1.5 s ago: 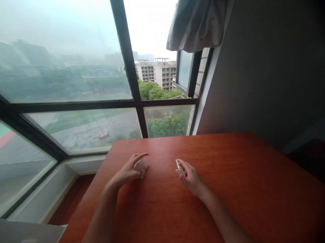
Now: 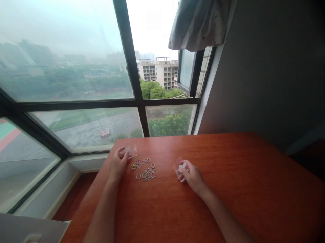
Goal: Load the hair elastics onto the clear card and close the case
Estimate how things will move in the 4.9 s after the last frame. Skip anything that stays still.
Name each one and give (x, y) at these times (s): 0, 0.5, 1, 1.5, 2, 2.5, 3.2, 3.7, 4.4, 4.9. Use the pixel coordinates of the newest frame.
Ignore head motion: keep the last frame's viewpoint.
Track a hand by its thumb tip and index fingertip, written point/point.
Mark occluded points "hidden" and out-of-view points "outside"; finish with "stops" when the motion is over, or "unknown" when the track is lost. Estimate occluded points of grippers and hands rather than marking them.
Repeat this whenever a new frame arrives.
clear plastic case: (131, 152) (139, 154) stops
clear plastic lid with white label: (180, 170) (176, 164) (167, 160) (166, 159) (157, 152) stops
bunch of pastel hair elastics: (145, 169) (145, 169) (148, 173) (143, 171) (136, 169) (142, 170) stops
left hand: (130, 152)/(126, 148) (132, 155)/(129, 156) (149, 165)/(150, 163) (152, 163)/(154, 160) (158, 162)/(160, 161) (179, 178)/(182, 176) stops
right hand: (182, 167)/(178, 166) (180, 168)/(180, 160) (181, 178)/(171, 165) (180, 175)/(173, 163) (180, 174)/(174, 164) (183, 171)/(177, 171) stops

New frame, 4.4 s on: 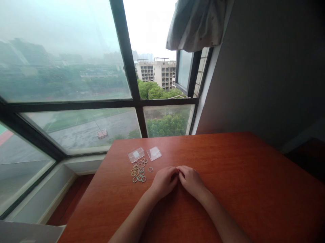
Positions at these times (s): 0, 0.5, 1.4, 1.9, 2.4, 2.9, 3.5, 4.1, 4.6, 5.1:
clear plastic case: (136, 155) (136, 155) (136, 155) (136, 155) (136, 155) (136, 154) (147, 156) (165, 161) (153, 155) (153, 156)
clear plastic lid with white label: (154, 153) (154, 153) (154, 153) (154, 153) (154, 153) (154, 153) (159, 152) (171, 150) (171, 149) (181, 156)
bunch of pastel hair elastics: (139, 171) (139, 171) (139, 171) (139, 171) (139, 171) (139, 171) (145, 172) (157, 178) stops
left hand: (176, 178)/(179, 177) (176, 178)/(179, 177) (176, 178)/(179, 177) (176, 178)/(179, 177) (176, 178)/(179, 177) (146, 155)/(148, 155) (145, 158)/(144, 161) (162, 164)/(161, 167) (152, 160)/(152, 160) (150, 162)/(152, 161)
right hand: (181, 172)/(176, 173) (181, 172)/(176, 174) (181, 173)/(176, 174) (181, 172)/(176, 174) (181, 172)/(176, 174) (180, 172)/(174, 173) (179, 170)/(174, 169) (179, 170)/(176, 157) (172, 167)/(171, 156) (180, 166)/(177, 163)

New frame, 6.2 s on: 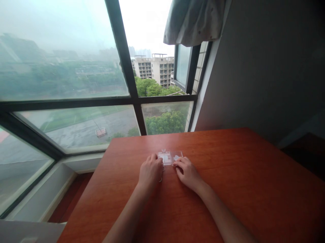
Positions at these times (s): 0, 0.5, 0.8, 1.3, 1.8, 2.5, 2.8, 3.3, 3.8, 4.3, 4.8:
bunch of pastel hair elastics: hidden (157, 175) (160, 179) (165, 183) (170, 182) stops
left hand: (161, 164)/(161, 165) (153, 171)/(153, 167) (156, 180)/(161, 175) (159, 180)/(162, 171) (158, 190)/(161, 184) (169, 184)/(170, 178) (165, 183)/(169, 174) (166, 183)/(167, 180) (160, 166)/(162, 162) (159, 165)/(159, 169) (159, 164)/(159, 164)
right hand: (179, 168)/(173, 167) (178, 167)/(173, 168) (178, 167)/(173, 166) (175, 177)/(172, 177) (180, 182)/(175, 178) (179, 180)/(175, 179) (181, 187)/(179, 179) (180, 179)/(176, 178) (186, 162)/(184, 157) (183, 162)/(182, 160) (184, 162)/(182, 159)

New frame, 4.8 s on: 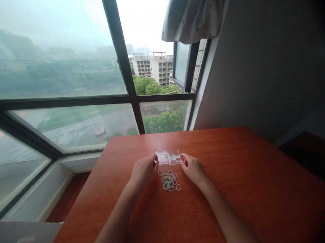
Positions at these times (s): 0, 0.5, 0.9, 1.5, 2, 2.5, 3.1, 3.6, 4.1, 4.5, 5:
pink hair elastic: hidden hidden hidden hidden (173, 176) (170, 168) (170, 166) (156, 153) hidden hidden hidden
left hand: (157, 163)/(157, 163) (163, 176)/(164, 179) (158, 174)/(160, 177) (159, 170)/(160, 174) (159, 170)/(160, 173) (167, 168)/(168, 170) (168, 167)/(169, 168) (156, 154)/(156, 156) (154, 152)/(155, 152) (156, 156)/(158, 156) (157, 157)/(159, 157)
right hand: (182, 161)/(180, 158) (176, 175)/(173, 176) (179, 171)/(177, 173) (175, 178)/(172, 176) (175, 178)/(172, 177) (173, 171)/(172, 172) (173, 167)/(173, 169) (175, 173)/(173, 174) (175, 175)/(173, 175) stops

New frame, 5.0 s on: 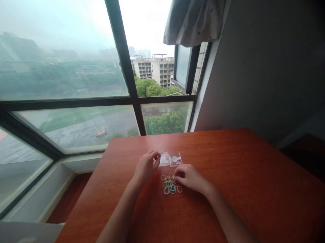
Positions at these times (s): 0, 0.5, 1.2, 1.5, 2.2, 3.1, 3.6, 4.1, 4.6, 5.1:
pink hair elastic: (174, 177) (175, 165) (157, 154) hidden hidden hidden hidden hidden hidden hidden
pink hair elastic: hidden (175, 177) (175, 177) (175, 177) (175, 176) (176, 170) (174, 164) (156, 155) hidden hidden
left hand: (158, 159)/(160, 159) (173, 167)/(173, 168) (155, 154)/(155, 156) (155, 156)/(156, 158) (155, 156)/(157, 157) (162, 160)/(164, 161) (171, 166)/(173, 168) (155, 156)/(156, 157) stops
right hand: (177, 178)/(176, 178) (177, 164)/(178, 166) (178, 165)/(177, 167) (177, 167)/(176, 169) (179, 176)/(177, 176) (177, 170)/(178, 172) (177, 166)/(177, 166) (176, 171)/(175, 172) (174, 174)/(175, 174) (175, 176)/(174, 176)

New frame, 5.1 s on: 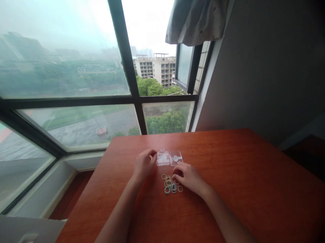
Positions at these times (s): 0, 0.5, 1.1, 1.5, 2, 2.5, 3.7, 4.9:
pink hair elastic: (173, 176) (174, 167) (174, 165) (166, 158) (158, 153) hidden hidden hidden
pale peach hair elastic: (180, 188) (180, 188) (180, 188) (180, 188) (180, 188) (180, 188) (179, 163) (158, 154)
left hand: (155, 156)/(157, 156) (162, 158)/(164, 159) (172, 167)/(174, 169) (165, 160)/(166, 162) (156, 154)/(157, 155) (156, 154)/(157, 156) (177, 166)/(177, 167) (156, 155)/(156, 156)
right hand: (176, 176)/(175, 176) (176, 167)/(176, 169) (176, 167)/(177, 169) (177, 166)/(178, 169) (177, 168)/(178, 171) (177, 174)/(178, 176) (181, 163)/(182, 165) (179, 170)/(178, 172)

